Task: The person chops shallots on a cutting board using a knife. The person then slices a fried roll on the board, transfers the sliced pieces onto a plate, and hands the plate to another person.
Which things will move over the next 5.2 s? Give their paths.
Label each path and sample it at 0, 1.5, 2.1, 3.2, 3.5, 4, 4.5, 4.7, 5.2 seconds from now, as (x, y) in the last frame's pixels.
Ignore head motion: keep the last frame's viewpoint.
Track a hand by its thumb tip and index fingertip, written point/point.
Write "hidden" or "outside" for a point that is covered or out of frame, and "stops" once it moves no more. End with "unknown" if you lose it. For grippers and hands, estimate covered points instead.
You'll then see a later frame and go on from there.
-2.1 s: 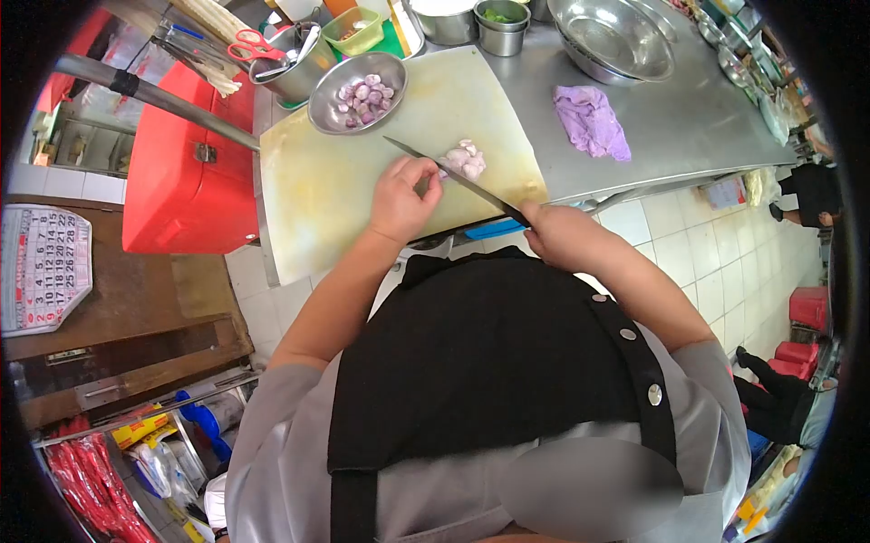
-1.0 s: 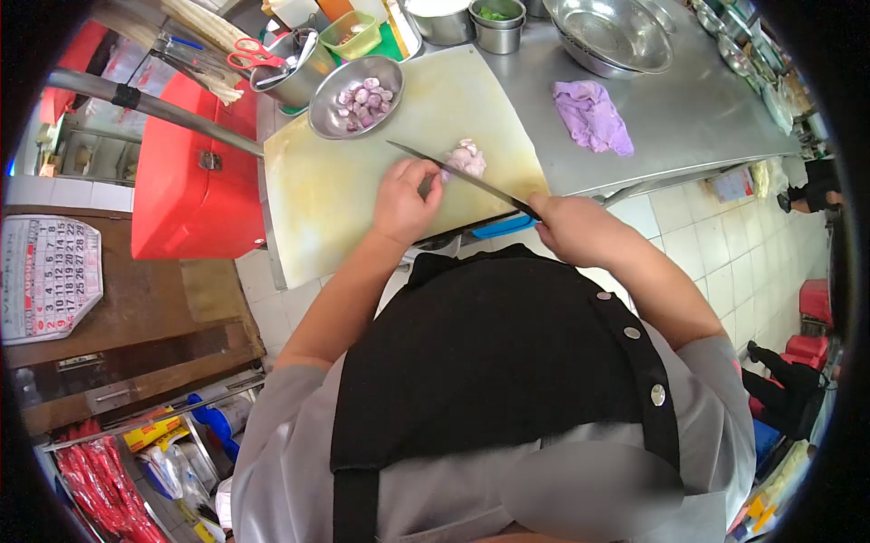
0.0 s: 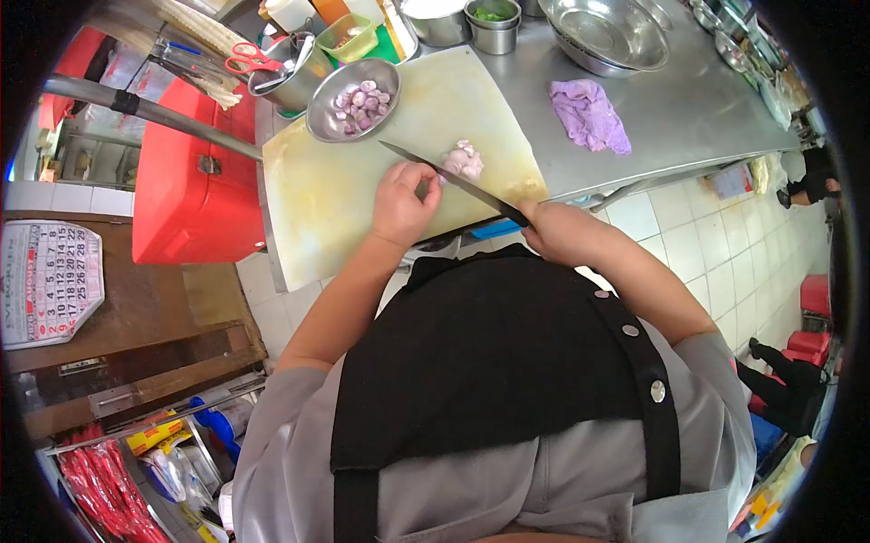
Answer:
left hand: (434, 182)/(431, 176) (431, 184)/(431, 179) (431, 184)/(432, 180) (420, 184)/(410, 171) (353, 114)/(349, 106) (358, 114)/(353, 110) (427, 183)/(415, 172) (429, 193)/(416, 179) (422, 189)/(418, 179)

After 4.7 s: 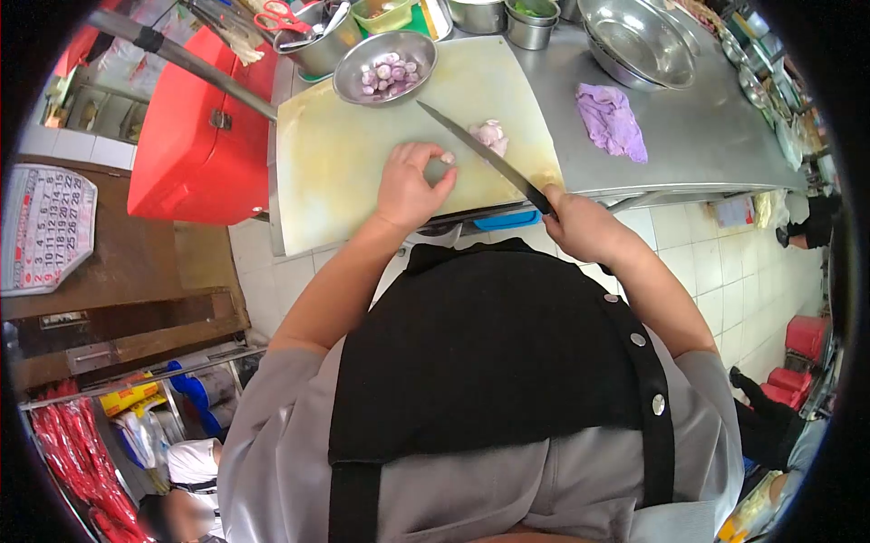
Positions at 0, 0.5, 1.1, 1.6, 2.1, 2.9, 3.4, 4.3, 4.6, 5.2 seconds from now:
black-handled chef's knife: (489, 155) (484, 161) (473, 162) (476, 166) (462, 164) (474, 166) (464, 165) (471, 169) (480, 172) (468, 178)
left hand: (449, 169)/(439, 153) (443, 164)/(440, 154) (440, 165)/(441, 158) (439, 164)/(441, 158) (440, 165)/(441, 159) (442, 166)/(441, 161) (443, 167)/(441, 162) (440, 167)/(439, 165) (440, 169)/(439, 166) (397, 66)/(390, 61)
right hand: (547, 219)/(552, 207) (559, 222)/(564, 211) (550, 218)/(552, 205) (552, 222)/(552, 208) (533, 223)/(533, 212) (552, 219)/(550, 207) (540, 218)/(539, 206) (546, 228)/(538, 215) (551, 231)/(543, 217) (530, 234)/(526, 219)

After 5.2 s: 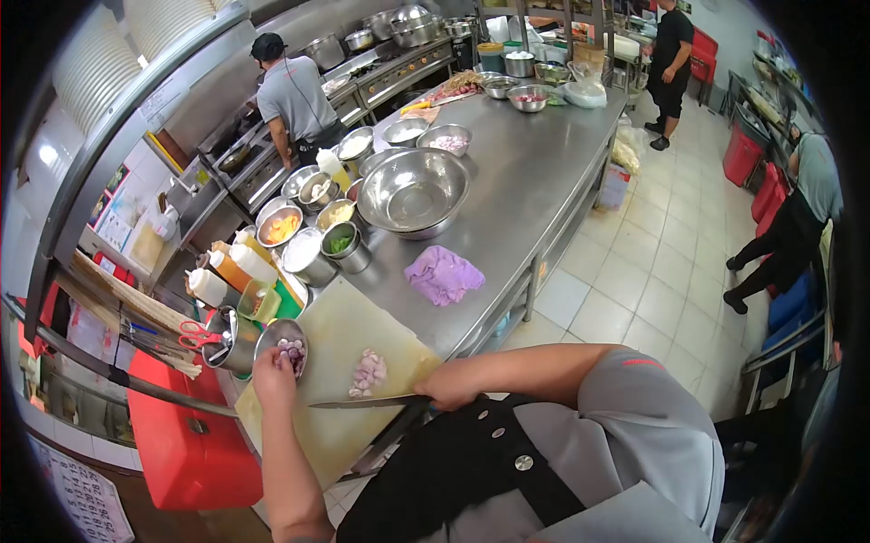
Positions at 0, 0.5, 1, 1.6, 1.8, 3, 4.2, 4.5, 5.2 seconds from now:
black-handled chef's knife: (371, 403) (373, 402) (381, 381) (380, 380) (380, 384) (374, 389) (370, 389) (367, 390) (374, 393)
left hand: (285, 356)/(279, 353) (293, 358)/(291, 356) (353, 393)/(345, 389) (350, 403)/(345, 398) stops
right hand: (436, 407)/(429, 398) (436, 410)/(424, 400) (439, 393)/(434, 380) (438, 390)/(437, 379) (440, 388)/(437, 379) (431, 397)/(429, 387) (429, 388)/(427, 383) (425, 392)/(423, 385) (431, 401)/(428, 392)

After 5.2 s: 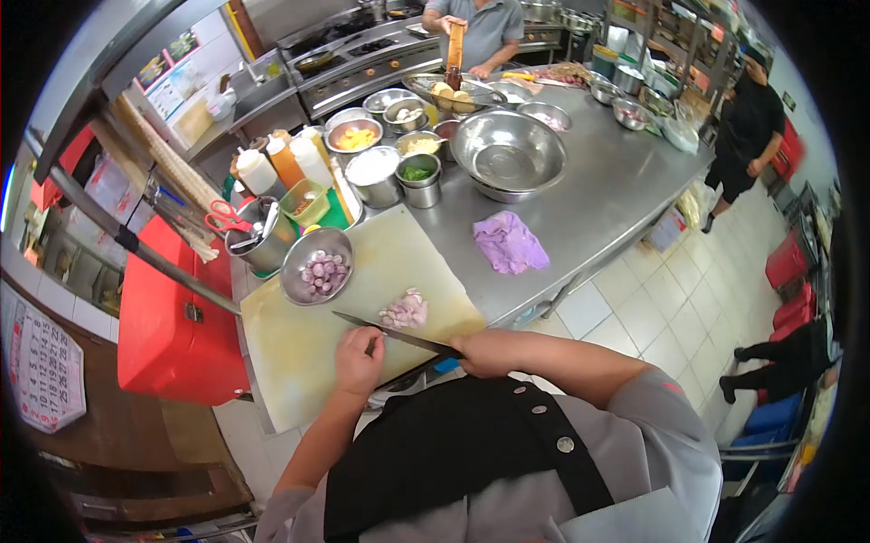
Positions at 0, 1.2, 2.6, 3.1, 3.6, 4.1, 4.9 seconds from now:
black-handled chef's knife: (400, 335) (478, 316) (415, 266) stops
left hand: (378, 339)/(378, 335) (391, 313)/(399, 299) (410, 415)/(422, 409) (444, 480)/(457, 486) (511, 453)/(503, 455) (515, 438)/(501, 439) (514, 443)/(504, 444)
right hand: (462, 363)/(460, 352) (563, 333)/(558, 316) (557, 426)/(561, 423) (596, 455)/(596, 449) (638, 437)/(634, 433) (640, 367)/(638, 371) (600, 236)/(595, 244)

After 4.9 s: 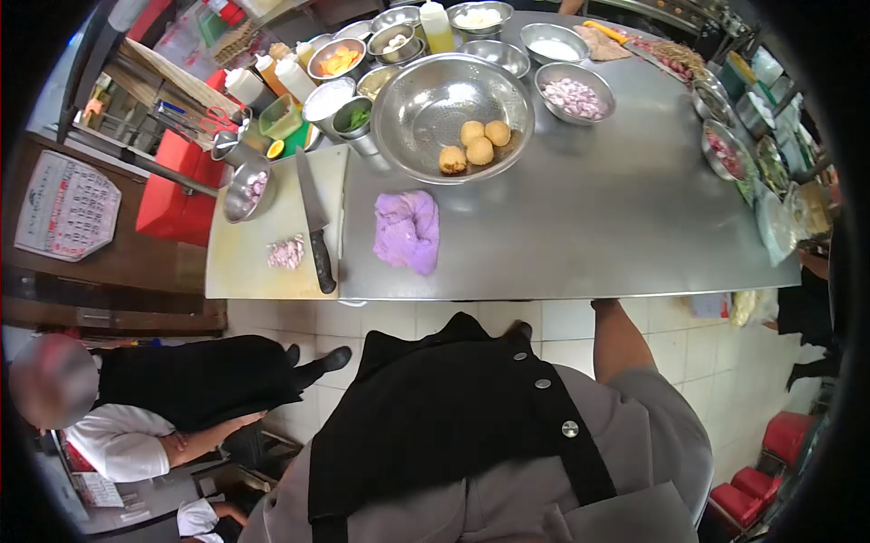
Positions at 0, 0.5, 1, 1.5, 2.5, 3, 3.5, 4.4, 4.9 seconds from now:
small white square dish: hidden hidden hidden (626, 334) (547, 174) stops
metal tongs: hidden hidden hidden hidden hidden hidden hidden (411, 227) (473, 154)
left hand: (374, 397)/(372, 391) (380, 402)/(376, 395) (393, 379)/(388, 369) (400, 304)/(405, 303) (162, 137)/(167, 138) (181, 119)/(174, 125) (149, 101)/(145, 106) (399, 252)/(403, 235) (393, 237)/(389, 217)
right hand: (599, 265)/(592, 269) (595, 255)/(589, 259) (606, 259)/(602, 261) (648, 354)/(645, 360) (587, 248)/(574, 259) (556, 267)/(550, 277) (552, 273)/(545, 282) (405, 241)/(407, 253) (493, 168)/(505, 145)

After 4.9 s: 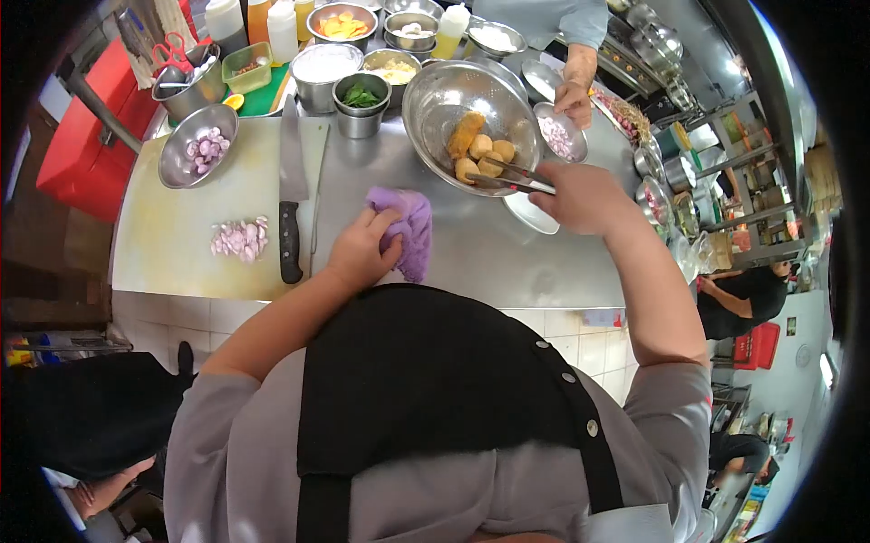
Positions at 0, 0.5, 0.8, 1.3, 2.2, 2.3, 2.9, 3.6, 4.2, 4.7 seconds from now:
metal tongs: (517, 178) (515, 177) (588, 215) (570, 230) (574, 199) (573, 196) (572, 194) (572, 196) (568, 197) (569, 203)
golden fried ball: (466, 171) (475, 168) (555, 176) (537, 203) stops
right hand: (539, 198)/(545, 178) (537, 190)/(541, 191) (601, 229)/(588, 234) (579, 241)/(574, 251) (594, 213)/(583, 192) (593, 210)/(581, 191) (589, 206)/(587, 196) (587, 212)/(584, 193) (584, 212)/(588, 202) (589, 213)/(591, 210)

